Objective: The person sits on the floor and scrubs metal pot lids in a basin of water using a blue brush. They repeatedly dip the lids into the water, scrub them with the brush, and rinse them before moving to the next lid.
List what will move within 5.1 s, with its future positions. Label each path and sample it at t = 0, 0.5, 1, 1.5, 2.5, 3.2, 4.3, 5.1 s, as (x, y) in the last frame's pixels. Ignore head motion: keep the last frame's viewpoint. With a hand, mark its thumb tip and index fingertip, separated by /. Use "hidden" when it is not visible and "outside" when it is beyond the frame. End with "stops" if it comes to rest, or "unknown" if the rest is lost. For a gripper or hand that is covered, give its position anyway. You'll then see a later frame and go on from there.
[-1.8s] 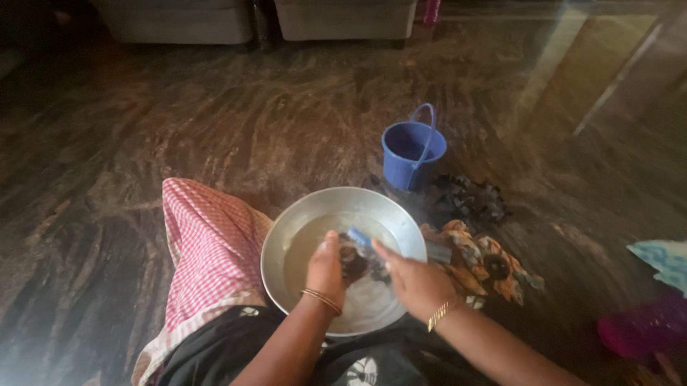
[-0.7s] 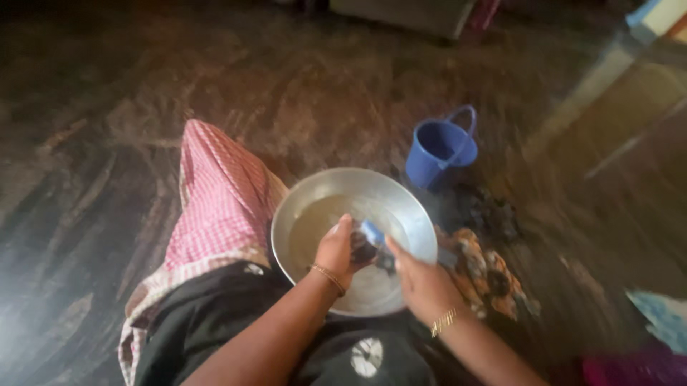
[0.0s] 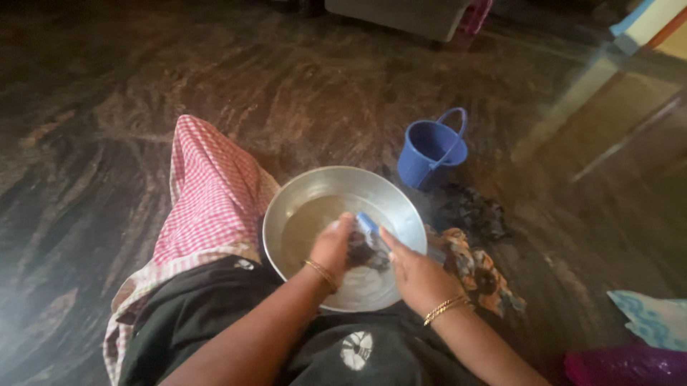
blue toothbrush: (381, 236) (381, 248) (381, 241) (385, 228) (373, 252) (391, 241) (385, 243) (381, 252)
small round dark metal lid: (363, 247) (346, 234) (354, 245) (367, 250) (357, 225) (356, 223) (354, 223) (351, 228)
left hand: (347, 217)/(360, 222) (333, 207)/(347, 214) (336, 215)/(351, 223) (355, 219)/(369, 228) (336, 207)/(353, 207) (332, 206)/(351, 208) (333, 208)/(348, 210) (330, 211)/(347, 212)
right hand: (395, 263)/(387, 233) (390, 264)/(381, 233) (390, 261)/(383, 230) (397, 253)/(390, 223) (395, 272)/(379, 241) (397, 265)/(396, 258) (394, 268)/(393, 263) (389, 266)/(385, 262)

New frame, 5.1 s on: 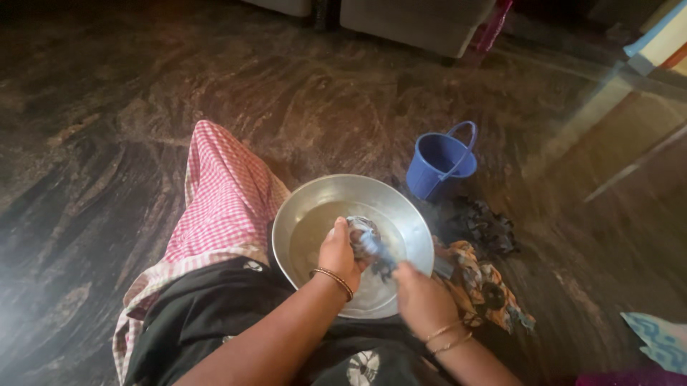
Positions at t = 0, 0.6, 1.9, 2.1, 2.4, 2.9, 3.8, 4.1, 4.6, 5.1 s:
blue toothbrush: (390, 263) (390, 258) (384, 266) (399, 251) (401, 252) (386, 269) (395, 258) (393, 262) (390, 271) (394, 273)
small round dark metal lid: (361, 238) (360, 239) (364, 243) (367, 245) (368, 248) (364, 248) (370, 251) (369, 250) (360, 243) (361, 247)
right hand: (398, 277)/(394, 273) (396, 277)/(396, 274) (397, 283)/(397, 281) (399, 272)/(405, 273) (401, 274)/(407, 277) (398, 283)/(398, 279) (398, 280)/(400, 276) (397, 278)/(399, 277) (398, 288)/(405, 289) (402, 286)/(405, 287)

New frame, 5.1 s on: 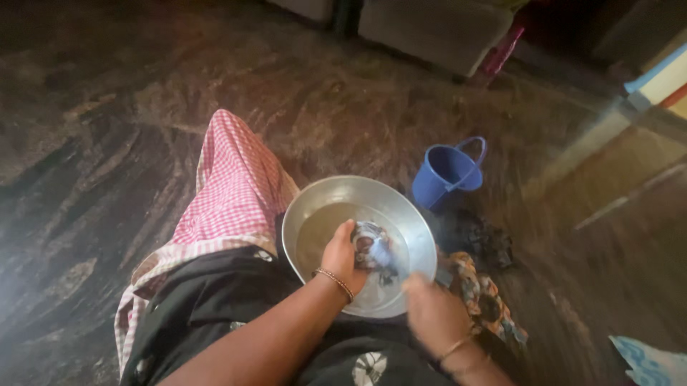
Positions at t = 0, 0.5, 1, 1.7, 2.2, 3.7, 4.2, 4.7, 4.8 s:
blue toothbrush: (399, 271) (407, 252) (411, 260) (407, 260) (410, 255) (399, 259) (396, 260) (394, 267) (404, 255)
small round dark metal lid: (368, 244) (376, 255) (374, 252) (376, 259) stops
left hand: (351, 224)/(366, 227) (364, 229)/(376, 233) (362, 221)/(373, 226) (367, 228)/(377, 235) (380, 244)/(382, 236) (389, 268)/(389, 246) stops
right hand: (408, 284)/(409, 285) (410, 274)/(417, 275) (415, 275)/(420, 274) (410, 276)/(417, 277) (413, 269)/(419, 272) (407, 274)/(407, 272) (404, 276)/(408, 277) (403, 278)/(408, 276) (406, 272)/(414, 276)

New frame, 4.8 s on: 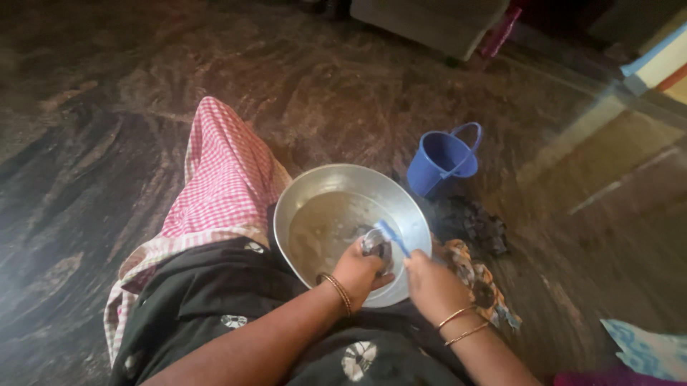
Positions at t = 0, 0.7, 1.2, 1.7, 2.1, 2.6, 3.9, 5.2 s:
blue toothbrush: (403, 248) (389, 262) (397, 251) (406, 247) (391, 262) (395, 260) (398, 252) (403, 250)
left hand: (385, 260)/(387, 236) (384, 257)/(386, 234) (385, 259)/(385, 234) (384, 260)/(386, 236) (384, 260)/(386, 235) (384, 258)/(387, 236) (383, 261)/(383, 238) (372, 256)/(376, 237)

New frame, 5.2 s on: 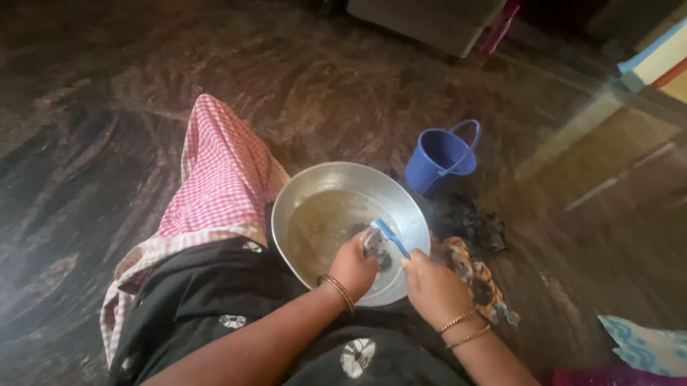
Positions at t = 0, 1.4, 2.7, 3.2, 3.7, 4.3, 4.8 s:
blue toothbrush: (401, 248) (406, 266) (379, 260) (400, 231) (381, 262) (395, 256) (397, 254)
small round dark metal lid: (372, 244) (362, 241) (367, 228) (378, 222) (380, 225) stops
left hand: (371, 254)/(375, 234) (362, 236)/(363, 225) (357, 200)/(374, 200) (374, 207)/(389, 212) (379, 206)/(398, 205) (393, 209)/(404, 219) (386, 210)/(399, 215)
right hand: (403, 265)/(411, 269) (412, 279)/(402, 288) (384, 269)/(373, 280) (419, 249)/(409, 235) (377, 277)/(371, 285) (399, 272)/(401, 274) (395, 267)/(399, 269)

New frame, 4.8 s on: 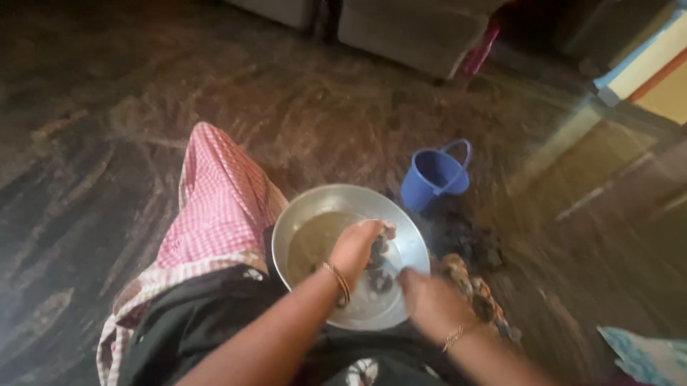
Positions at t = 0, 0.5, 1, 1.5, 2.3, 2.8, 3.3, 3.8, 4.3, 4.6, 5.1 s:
blue toothbrush: (394, 269) (390, 287) (401, 265) (392, 262) (390, 285) (490, 266) (500, 291) (443, 282) (474, 255) (381, 274) (357, 246)
small round dark metal lid: (377, 246) (387, 250) (372, 245) (373, 245) (378, 250) (367, 251) (346, 259) (327, 265) (326, 251) (331, 247) (336, 240)
left hand: (380, 226)/(394, 230) (385, 223)/(399, 226) (354, 219)/(376, 214) (356, 221)/(379, 211) (371, 219)/(385, 219) (366, 232)/(370, 235) (352, 256)/(351, 244) (333, 264)/(332, 254) (328, 251)/(327, 241) (334, 247)/(334, 239) (342, 244)/(341, 232)
right hand: (394, 282)/(398, 284) (394, 288)/(394, 295) (408, 274)/(398, 288) (400, 269)/(394, 285) (393, 290)/(392, 308) (494, 256)/(482, 261) (499, 304)/(497, 294) (447, 288)/(445, 285) (463, 276)/(463, 272) (388, 278)/(390, 277) (364, 249)/(363, 254)

